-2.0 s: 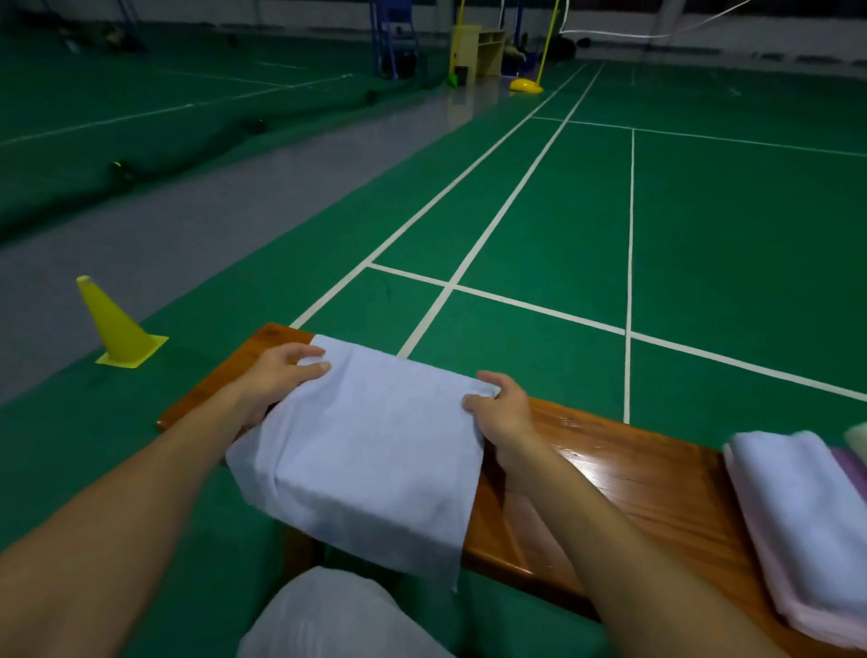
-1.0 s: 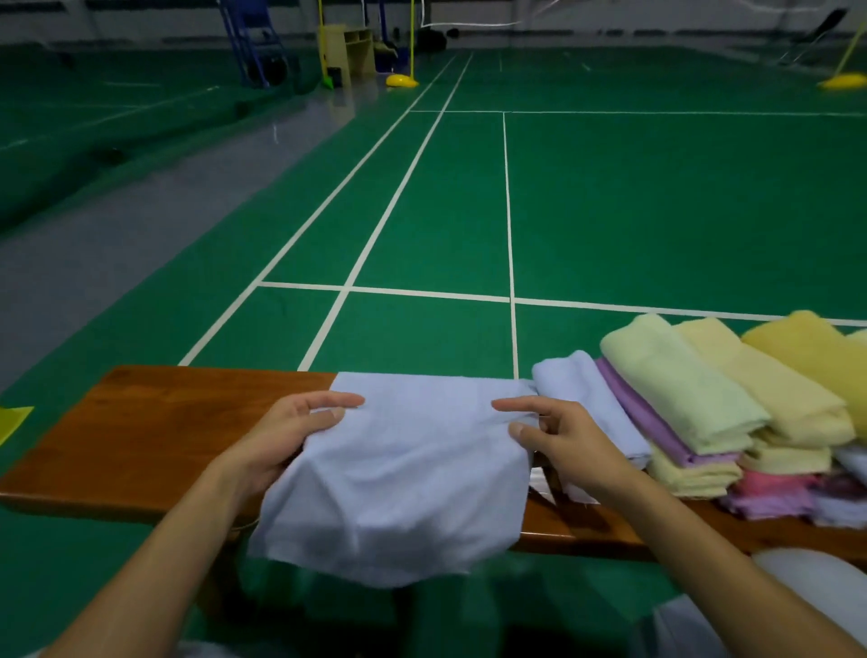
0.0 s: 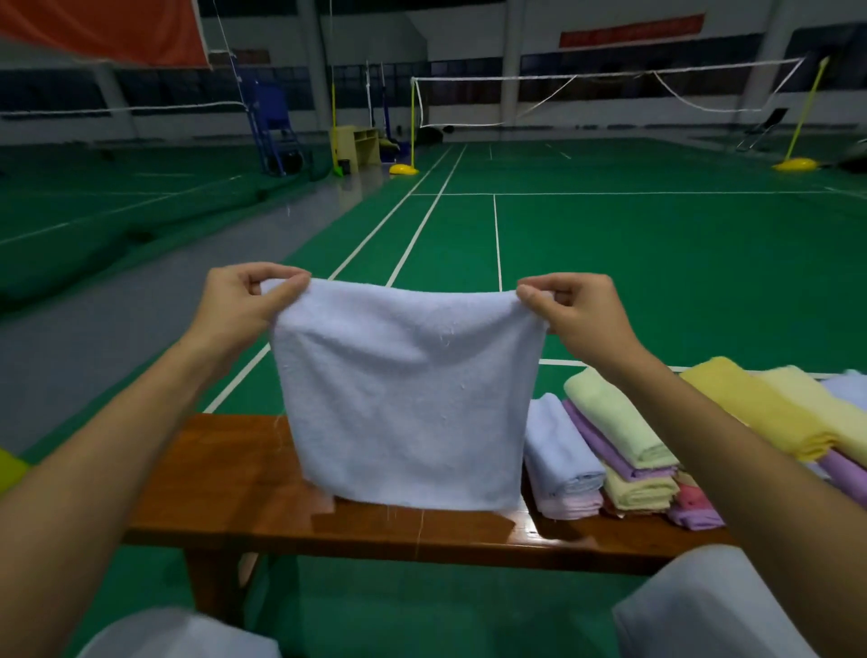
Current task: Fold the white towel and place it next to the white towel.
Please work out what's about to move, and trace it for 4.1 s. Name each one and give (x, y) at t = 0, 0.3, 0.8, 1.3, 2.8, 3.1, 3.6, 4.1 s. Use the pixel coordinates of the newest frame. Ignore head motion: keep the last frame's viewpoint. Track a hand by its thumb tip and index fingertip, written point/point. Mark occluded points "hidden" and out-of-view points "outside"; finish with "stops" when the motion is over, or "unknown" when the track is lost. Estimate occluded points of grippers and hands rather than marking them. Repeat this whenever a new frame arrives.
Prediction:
white towel: (406, 393) (406, 375) (411, 372) (398, 401) (407, 492) (404, 502) (397, 488) (390, 482)
left hand: (307, 283)/(305, 274) (303, 290)/(303, 268) (287, 274)/(278, 273) (250, 286)/(243, 291) (428, 445)/(429, 440) (454, 459)/(458, 452) (447, 477)/(471, 461) (427, 446)/(429, 442)
right hand: (524, 293)/(523, 285) (538, 294)/(538, 279) (528, 280)/(545, 287) (537, 298)/(565, 312) (484, 475)/(497, 487) (470, 475)/(484, 487) (454, 473)/(473, 442) (450, 509)/(457, 506)

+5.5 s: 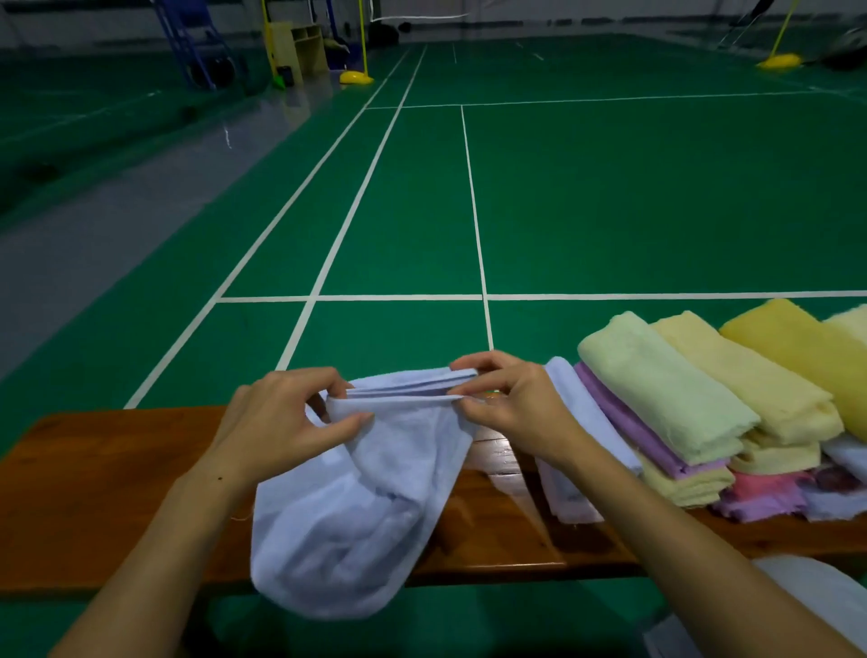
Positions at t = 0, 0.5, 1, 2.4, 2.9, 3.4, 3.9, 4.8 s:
white towel: (366, 488) (409, 412) (436, 355) (421, 495) (420, 485) (418, 479) (415, 452) (422, 483)
left hand: (368, 414)/(338, 403) (365, 302)/(341, 280) (361, 263)/(334, 267) (388, 499)/(401, 494) (397, 527)/(404, 457) (384, 571)/(383, 520) (372, 499)/(371, 505) (378, 468)/(377, 457)
right hand: (463, 400)/(455, 392) (495, 303)/(486, 278) (521, 251)/(515, 261) (456, 485)/(453, 476) (451, 512)/(447, 464) (469, 557)/(462, 511) (462, 499)/(468, 490) (464, 418)/(462, 433)

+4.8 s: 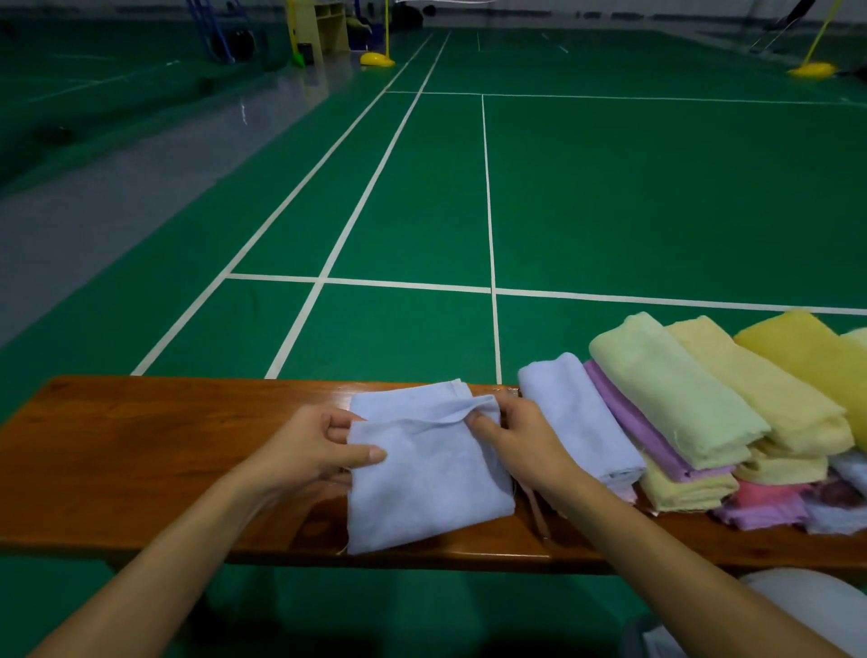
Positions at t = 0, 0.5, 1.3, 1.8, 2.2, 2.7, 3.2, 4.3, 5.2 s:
white towel: (425, 468) (419, 451) (412, 455) (412, 455) (415, 455) (414, 434) (409, 459) (410, 465) (491, 448)
left hand: (382, 450)/(382, 440) (371, 398)/(369, 401) (410, 456)/(400, 411) (388, 456)/(386, 417) (386, 530)/(380, 471) (357, 470)/(362, 469) (350, 436)/(328, 457) (366, 429)/(340, 409) (471, 385)/(450, 372)
right hand: (471, 407)/(467, 421) (459, 385)/(468, 401) (416, 455)/(418, 417) (446, 445)/(447, 417) (467, 512)/(446, 461) (462, 456)/(461, 444) (458, 421)/(470, 430) (449, 454)/(458, 445) (514, 484)/(513, 465)

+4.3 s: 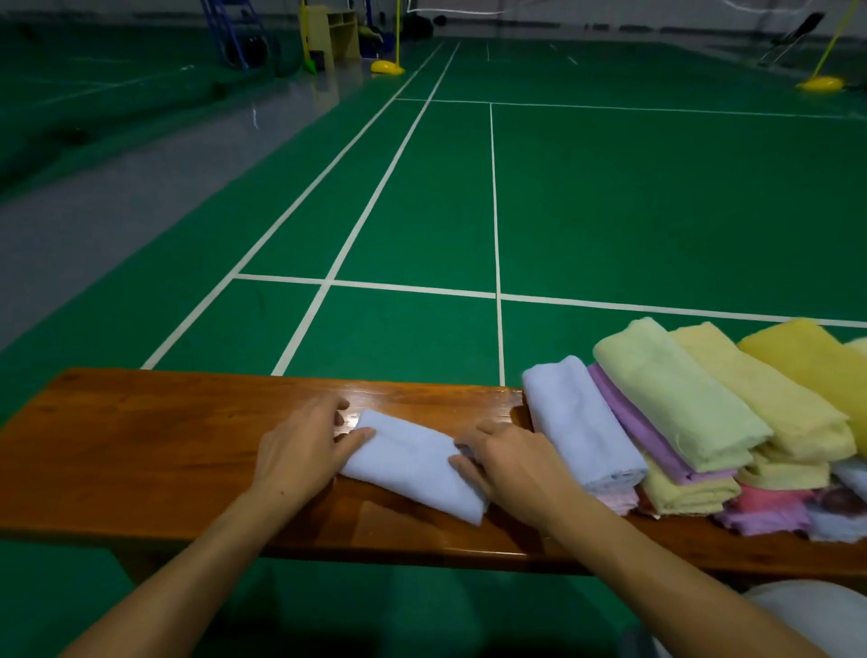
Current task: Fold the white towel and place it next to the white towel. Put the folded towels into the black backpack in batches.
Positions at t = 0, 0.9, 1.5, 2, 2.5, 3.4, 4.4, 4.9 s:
white towel: (415, 464) (496, 448) (584, 409) (585, 406) (600, 428) (680, 582) outside outside
folded white and pink towel stack: (583, 429) (583, 429) (583, 429) (583, 429) (576, 473) (642, 650) outside outside
left hand: (372, 427)/(346, 407) (477, 385)/(456, 372) (578, 359)/(564, 358) (554, 347)/(546, 365) (564, 374)/(549, 378) (642, 548)/(627, 506) outside outside
right hand: (453, 454)/(462, 445) (518, 483)/(517, 464) (613, 438)/(631, 460) (626, 465)/(652, 434) (631, 489)/(682, 472) (749, 601)/(761, 616) outside outside

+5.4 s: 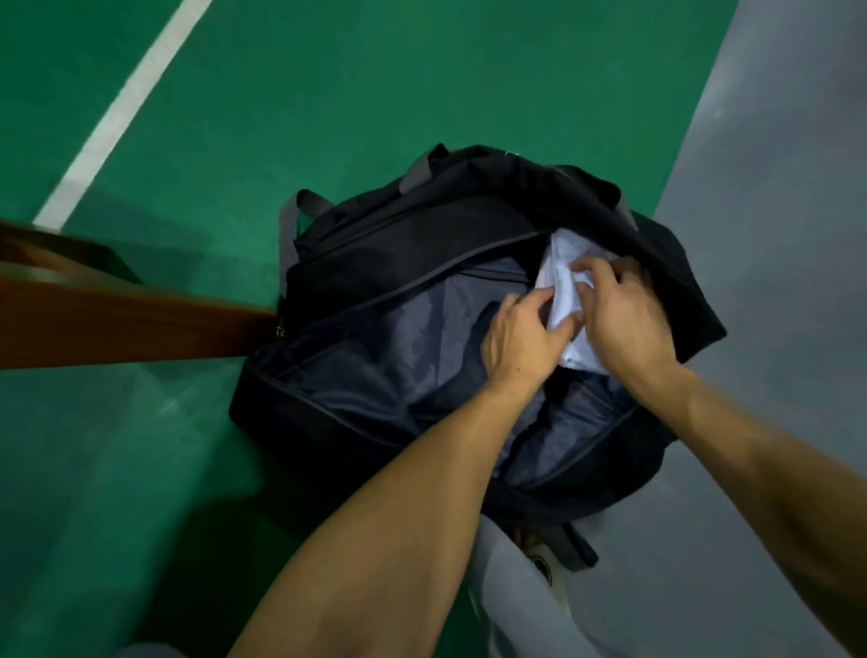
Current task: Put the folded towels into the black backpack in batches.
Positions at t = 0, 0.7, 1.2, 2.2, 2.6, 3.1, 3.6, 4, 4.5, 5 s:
white towel: (572, 292) (573, 328) stops
folded white and pink towel stack: (529, 327) (541, 347) (541, 347) (541, 347) (541, 347) (541, 347) (541, 347) (541, 347) (541, 347) hidden
towel stack with light green top: hidden hidden hidden hidden hidden hidden hidden (408, 395) (509, 282) (521, 277)
left hand: (579, 314)/(557, 292) (391, 353)/(390, 366) unknown
right hand: (587, 287)/(587, 266) (459, 370)/(488, 304) unknown

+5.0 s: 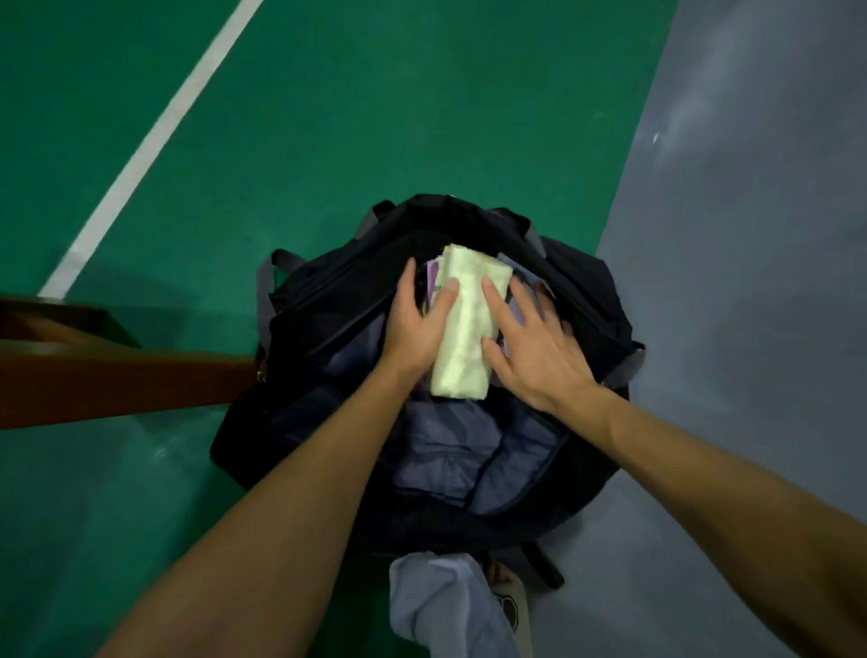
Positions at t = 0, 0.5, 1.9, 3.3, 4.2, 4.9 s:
towel stack with light green top: (465, 319) (470, 316) (445, 362) stops
left hand: (456, 279)/(420, 258) (450, 276)/(435, 237) unknown
right hand: (483, 340)/(490, 282) (455, 314)/(503, 284) unknown

